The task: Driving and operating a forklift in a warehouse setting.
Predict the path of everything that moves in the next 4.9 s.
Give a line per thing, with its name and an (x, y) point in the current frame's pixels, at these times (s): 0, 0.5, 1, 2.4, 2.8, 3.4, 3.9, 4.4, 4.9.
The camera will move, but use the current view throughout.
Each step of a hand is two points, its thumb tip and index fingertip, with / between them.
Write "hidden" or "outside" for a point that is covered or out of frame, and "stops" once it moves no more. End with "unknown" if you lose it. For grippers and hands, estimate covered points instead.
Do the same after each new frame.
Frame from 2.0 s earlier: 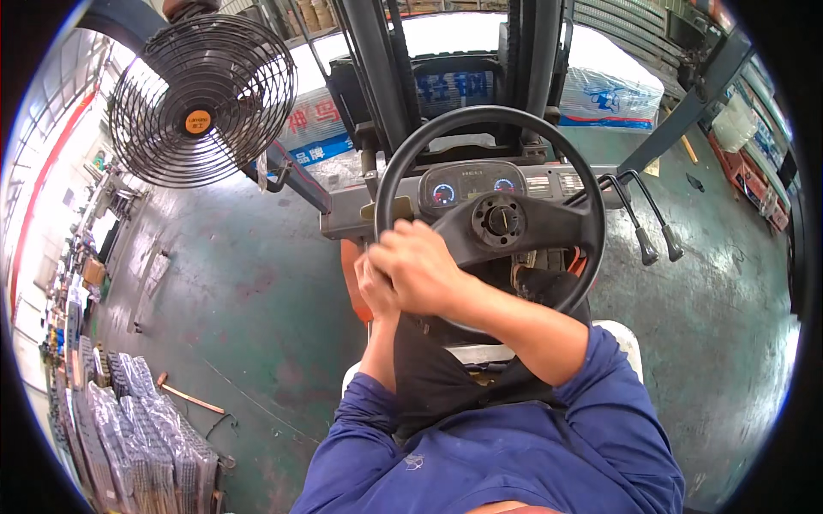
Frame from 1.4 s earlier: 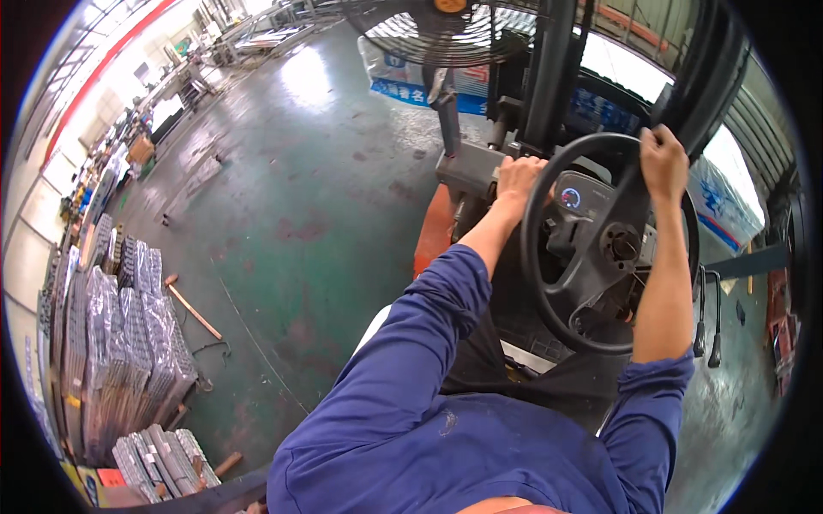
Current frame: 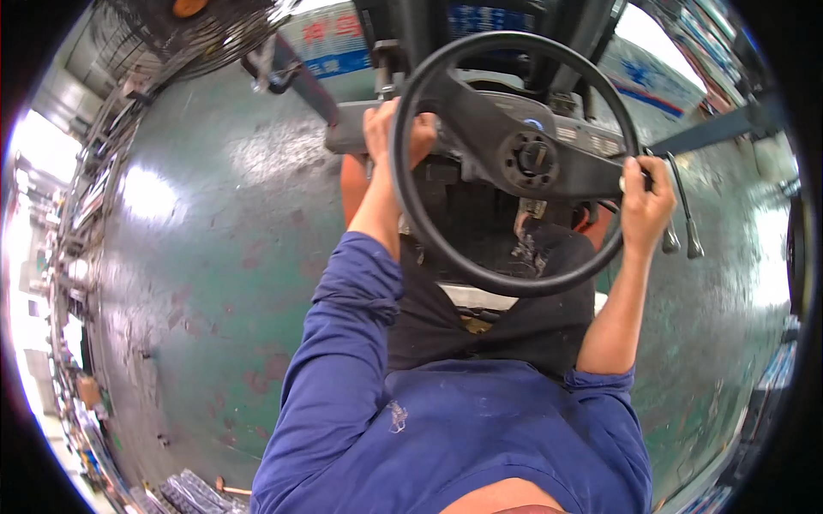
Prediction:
black steering wheel: (517, 162) (492, 130) (460, 102) (397, 41) (398, 35) (409, 53) (394, 13) (408, 38) (412, 13)
orange forklift: (482, 206) (433, 173) (401, 136) (383, 61) (405, 65) (414, 84) (395, 36) (414, 71) (408, 27)
left hand: (417, 111)/(408, 112) (407, 82)/(401, 78) (390, 63)/(387, 61) (366, 63)/(364, 70) (375, 71)/(376, 68) (373, 75)/(373, 74) (368, 56)/(371, 58) stops
right hand: (631, 156)/(634, 160) (600, 122)/(606, 134) (547, 56)/(554, 65) outside (351, 68)/(358, 71) (387, 2)/(392, 4) (419, 21)/(425, 27) outside outside

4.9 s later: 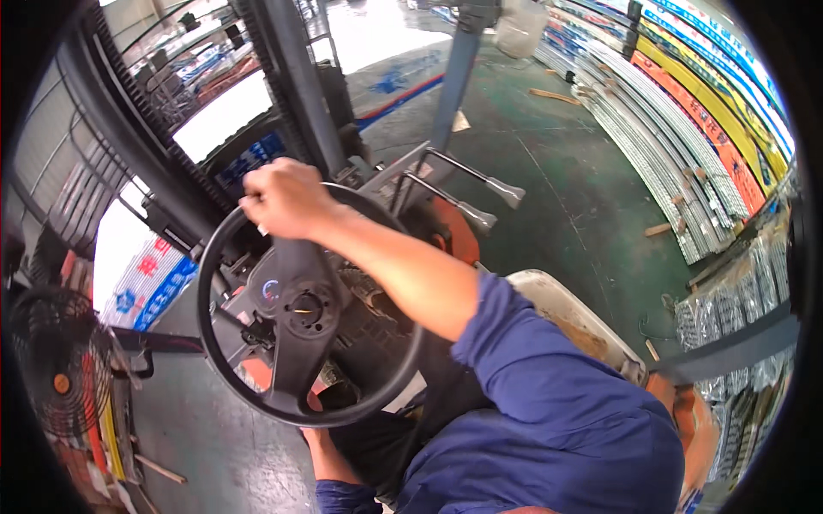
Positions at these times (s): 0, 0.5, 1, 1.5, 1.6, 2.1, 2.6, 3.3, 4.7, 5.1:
black steering wheel: (310, 306) (224, 375) (180, 465) (161, 449) (159, 438) (155, 469) (149, 445) (151, 345) (168, 140) (179, 114)
orange forklift: (347, 321) (240, 398) (184, 478) (183, 479) (179, 466) (166, 486) (156, 460) (152, 362) (162, 153) (177, 122)
left hand: (294, 383)/(290, 382) (201, 355)/(204, 355) (149, 410)/(138, 402) (204, 455)/(203, 448) (199, 448)/(198, 442) (211, 456)/(208, 448) (208, 440)/(205, 433) (188, 383)/(186, 376) (183, 191)/(184, 191) (188, 162)/(188, 164)
right hand: (244, 201)/(257, 197) (276, 340)/(293, 341) outside (98, 404)/(103, 400) (92, 369)/(98, 363) outside (95, 372)/(105, 372) (146, 326)/(154, 332) (162, 172)/(164, 168) (169, 141)/(171, 139)

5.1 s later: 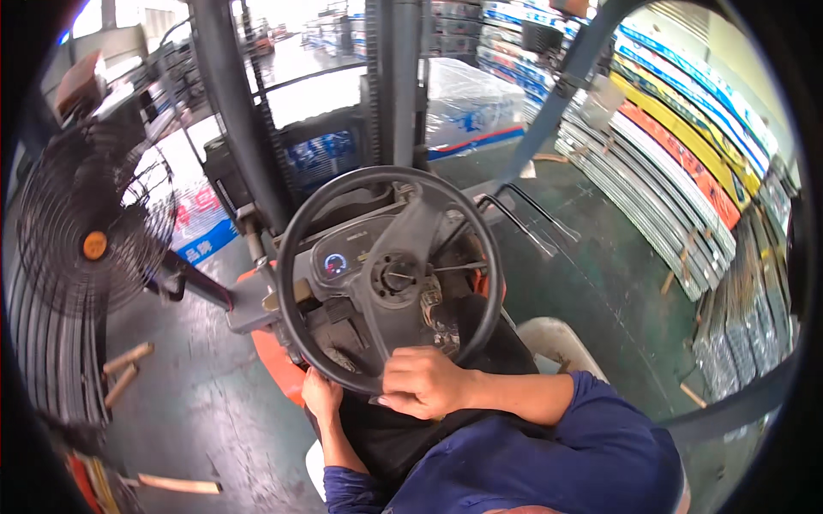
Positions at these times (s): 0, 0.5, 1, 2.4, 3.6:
black steering wheel: (391, 278) (307, 166) (300, 133) (294, 82) (277, 72)
orange forklift: (386, 308) (314, 182) (292, 143) (289, 86) (273, 74)
left hand: (333, 369)/(326, 370) (284, 251)/(280, 252) (275, 181)/(273, 182) unknown
right hand: (386, 399)/(400, 392) (317, 205)/(324, 202) (324, 103)/(328, 106) (276, 76)/(279, 76) (272, 80)/(274, 78)

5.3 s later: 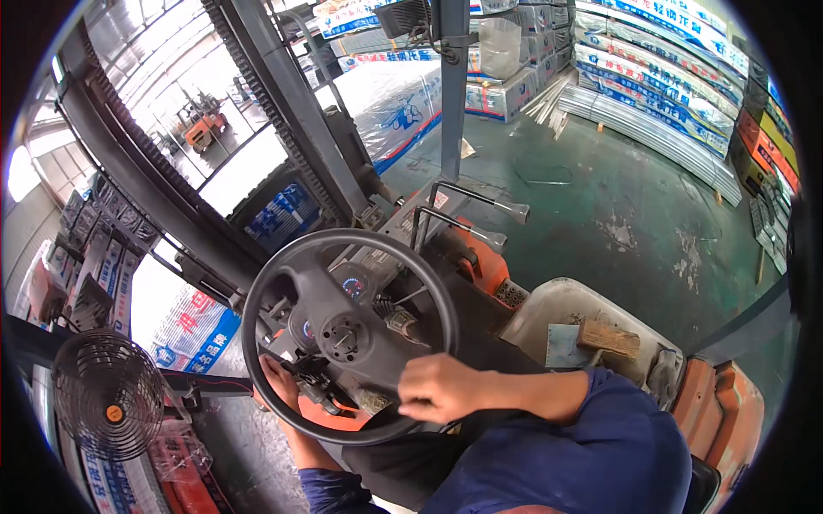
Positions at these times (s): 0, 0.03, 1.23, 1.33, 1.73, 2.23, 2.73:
black steering wheel: (348, 337) (356, 333) (319, 209) (310, 213) (292, 206) (275, 204) (260, 197)
orange forklift: (379, 334) (385, 331) (317, 218) (306, 223) (283, 216) (260, 223) (243, 227)
parking brake lever: (300, 349) (300, 349) (300, 349) (300, 349) (300, 349) (229, 254) (236, 253)
left hand: (269, 356)/(267, 355) (270, 353)/(269, 353) (269, 254)/(269, 259) (263, 255)/(263, 259) (253, 254)/(254, 256) (232, 247)/(229, 249) (236, 249)/(235, 248)
right hand: (408, 405)/(417, 394) (408, 407)/(419, 397) (359, 252)/(362, 247) (351, 252)/(353, 246) (324, 242)/(326, 233) (296, 224)/(299, 222) (278, 206)/(284, 207)

